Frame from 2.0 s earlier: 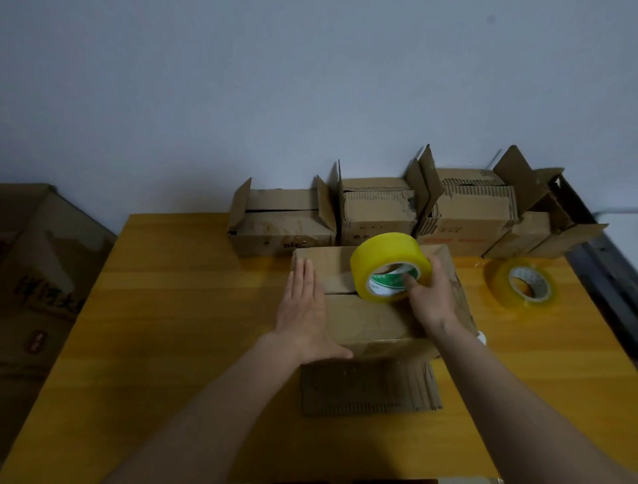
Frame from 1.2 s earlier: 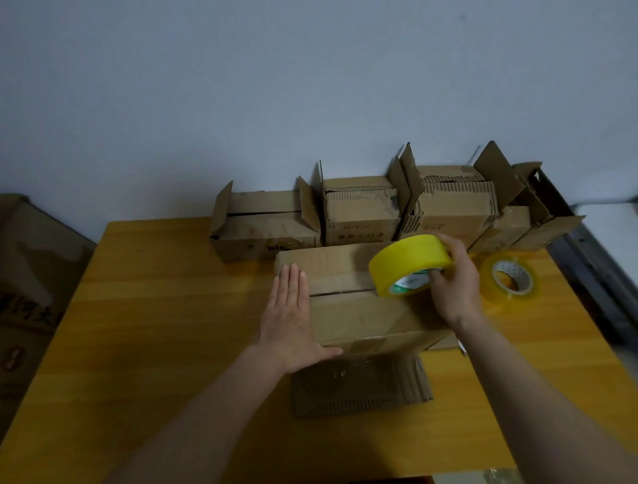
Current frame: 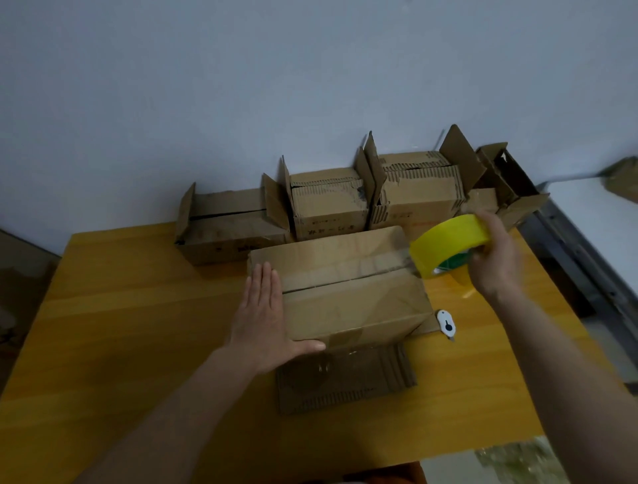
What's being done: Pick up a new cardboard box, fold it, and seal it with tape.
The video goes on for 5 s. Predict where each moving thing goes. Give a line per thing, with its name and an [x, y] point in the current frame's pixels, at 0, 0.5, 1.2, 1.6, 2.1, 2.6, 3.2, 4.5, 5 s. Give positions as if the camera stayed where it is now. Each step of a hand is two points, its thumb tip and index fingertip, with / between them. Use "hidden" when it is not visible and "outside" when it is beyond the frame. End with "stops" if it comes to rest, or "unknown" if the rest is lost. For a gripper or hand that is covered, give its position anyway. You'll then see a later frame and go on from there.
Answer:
brown cardboard box with shipping label: [341, 292] [339, 292] [314, 304] [259, 305] [280, 305] stops
yellow tape roll with green core: [450, 245] [461, 247] [424, 297] [382, 332] [384, 354] [396, 374] [388, 372] [388, 382] [386, 387]
small white box cutter: [446, 322] [446, 322] [446, 322] [446, 322] [446, 322] [446, 322] [451, 333] [409, 327] [413, 320]
left hand: [326, 345]/[273, 267] [326, 343]/[271, 270] [303, 346]/[263, 275] [345, 339]/[326, 290] [318, 360]/[320, 326] [328, 360]/[326, 342] [346, 343]/[329, 365] [353, 355]/[356, 358] [363, 368]/[364, 369]
right hand: [481, 252]/[475, 212] [489, 251]/[485, 216] [445, 313]/[435, 281] [395, 351]/[388, 322] [387, 373]/[377, 333] [407, 336]/[399, 316] [450, 336]/[447, 333] [413, 322]/[408, 315] [340, 344]/[300, 297]

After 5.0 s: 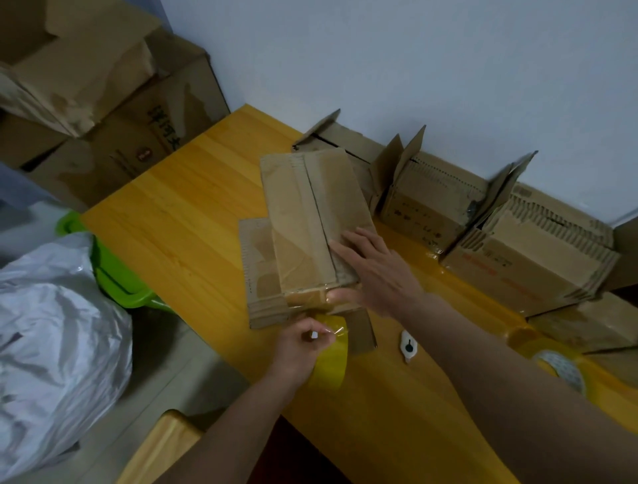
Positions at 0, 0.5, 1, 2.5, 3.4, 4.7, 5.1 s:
brown cardboard box with shipping label: [317, 232] [316, 233] [321, 237] [321, 237] [304, 255] [301, 245] [302, 243]
yellow tape roll with green core: [329, 353] [322, 346] [364, 366] [417, 382] [422, 402] stops
left hand: [334, 335]/[334, 336] [325, 340]/[325, 345] [362, 350]/[365, 344] [361, 358]/[370, 353] [308, 324]/[299, 298] [302, 312]/[322, 299] [294, 308]/[314, 285]
right hand: [328, 294]/[332, 238] [348, 291]/[354, 253] [364, 332]/[378, 352] [399, 401]/[412, 391] [343, 311]/[360, 297] [311, 250]/[312, 223] [309, 259]/[299, 232]

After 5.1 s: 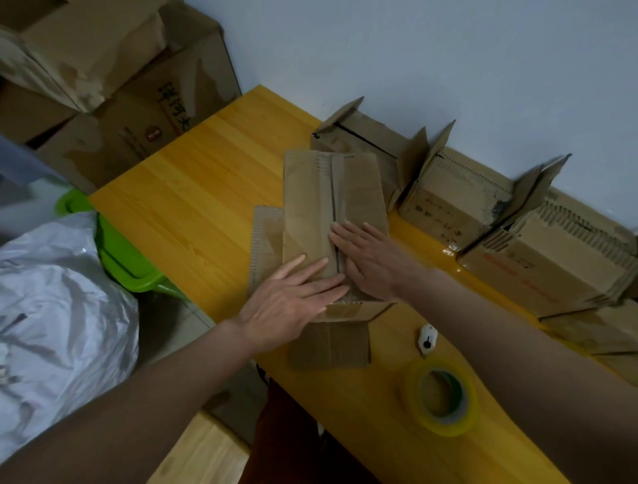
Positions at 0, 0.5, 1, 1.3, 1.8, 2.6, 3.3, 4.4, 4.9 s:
yellow tape roll with green core: [441, 397] [441, 397] [441, 397] [441, 397] [441, 397] [437, 397] [411, 377] [432, 321] [431, 317]
left hand: [324, 304]/[343, 282] [319, 302]/[343, 286] [319, 304]/[344, 285] [324, 303]/[345, 287] [338, 301]/[334, 269] [357, 378]/[368, 350] [377, 353]/[397, 337] [368, 315]/[375, 325] [309, 298]/[310, 315]
right hand: [340, 256]/[328, 227] [328, 234]/[323, 201] [323, 180]/[323, 151] [318, 155]/[320, 160] [326, 209]/[332, 176] [436, 369]/[439, 377] [440, 430]/[425, 390] [432, 336]/[444, 323] [446, 334]/[462, 313]

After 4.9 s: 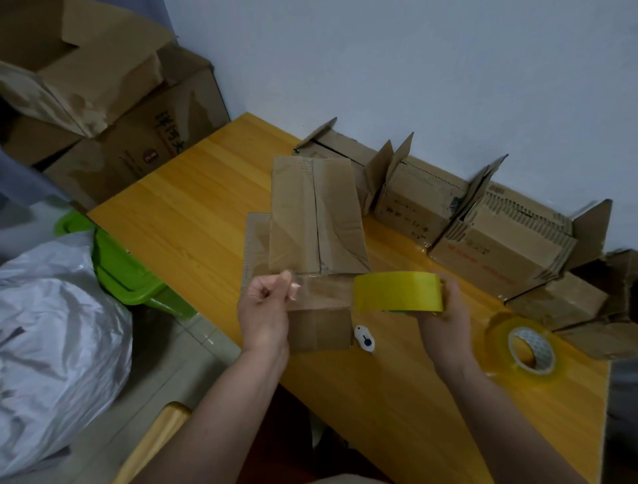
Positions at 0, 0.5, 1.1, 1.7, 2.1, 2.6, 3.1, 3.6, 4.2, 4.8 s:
brown cardboard box with shipping label: [316, 234] [316, 234] [316, 234] [316, 234] [309, 230] [273, 207] [273, 207] [285, 207] [300, 209] [297, 213]
yellow tape roll with green core: [398, 292] [408, 298] [408, 275] [393, 275] [386, 275] [308, 284] [300, 289] [262, 310] [265, 297] [264, 305]
small white box cutter: [365, 338] [365, 338] [365, 338] [365, 338] [365, 338] [363, 337] [362, 336] [304, 236] [266, 247] [263, 258]
left hand: [287, 272]/[288, 284] [263, 272]/[256, 283] [254, 263]/[253, 282] [260, 273]/[266, 287] [255, 271]/[240, 269] [291, 252]/[260, 228] [279, 252]/[247, 224] [252, 272]/[236, 233] [264, 258]/[207, 215] [271, 279]/[253, 269]
right hand: [408, 301]/[418, 280] [423, 311]/[426, 279] [433, 287]/[433, 250] [418, 287]/[413, 256] [408, 283]/[405, 260] [306, 300]/[319, 266] [361, 330]/[367, 327] [304, 240]/[306, 233] [260, 247]/[259, 248] [256, 254]/[253, 249]

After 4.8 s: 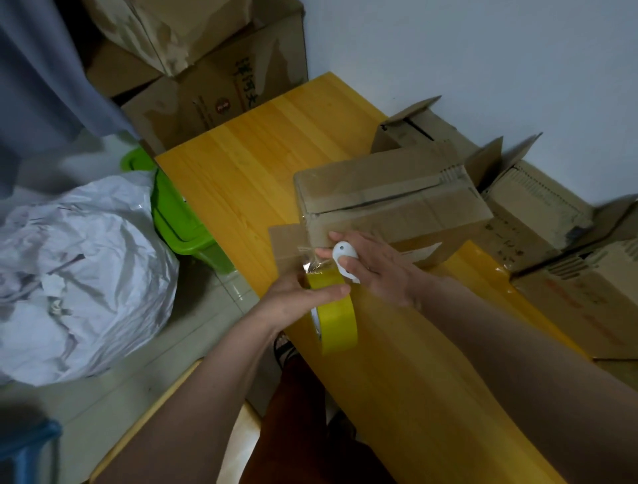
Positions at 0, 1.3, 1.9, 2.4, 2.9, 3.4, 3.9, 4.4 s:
brown cardboard box with shipping label: [389, 212] [384, 216] [384, 216] [384, 216] [382, 211] [378, 220] stops
yellow tape roll with green core: [332, 310] [335, 318] [331, 325] [328, 320] [320, 325] [354, 344] [464, 361] [511, 387]
small white box cutter: [346, 260] [360, 272] [383, 272] [399, 307] stops
left hand: [347, 284]/[323, 263] [330, 292]/[326, 295] [330, 294]/[327, 296] [330, 290]/[323, 295] [324, 301]/[315, 303] [352, 317]/[343, 323] [436, 348]/[434, 321] [482, 355]/[488, 331]
right hand: [339, 254]/[329, 242] [355, 282]/[354, 271] [383, 278]/[373, 272] [404, 290]/[405, 284] [327, 259]/[311, 231] [357, 308]/[361, 318] [447, 314]/[459, 335] [497, 331]/[510, 352]

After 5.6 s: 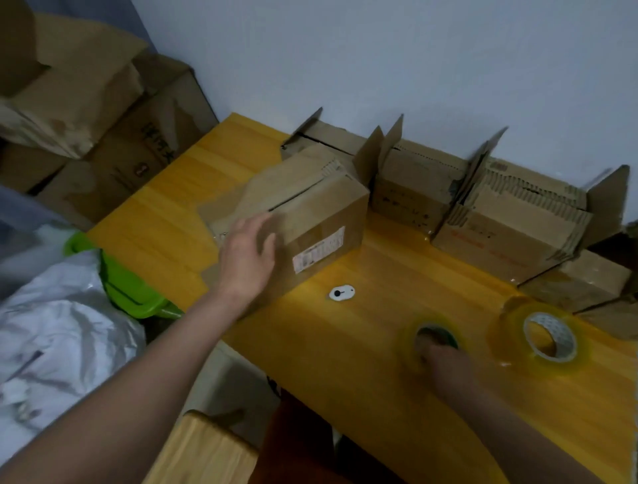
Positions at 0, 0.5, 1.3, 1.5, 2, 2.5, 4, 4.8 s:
brown cardboard box with shipping label: [289, 222] [283, 223] [236, 222] [230, 219] [234, 220] [237, 217] [241, 211] [243, 202]
yellow tape roll with green core: [434, 342] [426, 343] [413, 344] stops
left hand: [270, 234]/[269, 211] [218, 217]/[214, 205] [174, 255]/[206, 248] [165, 260]/[190, 250] [163, 247]/[201, 242] [183, 250]/[202, 242] [215, 267]/[207, 240] [224, 253]/[233, 221]
right hand: [439, 358]/[423, 360] [283, 244]/[293, 229] [281, 211]/[281, 206] [260, 225]/[282, 193] [209, 271]/[198, 225] [188, 265]/[209, 215] [283, 264]/[267, 225] [270, 256]/[264, 220]

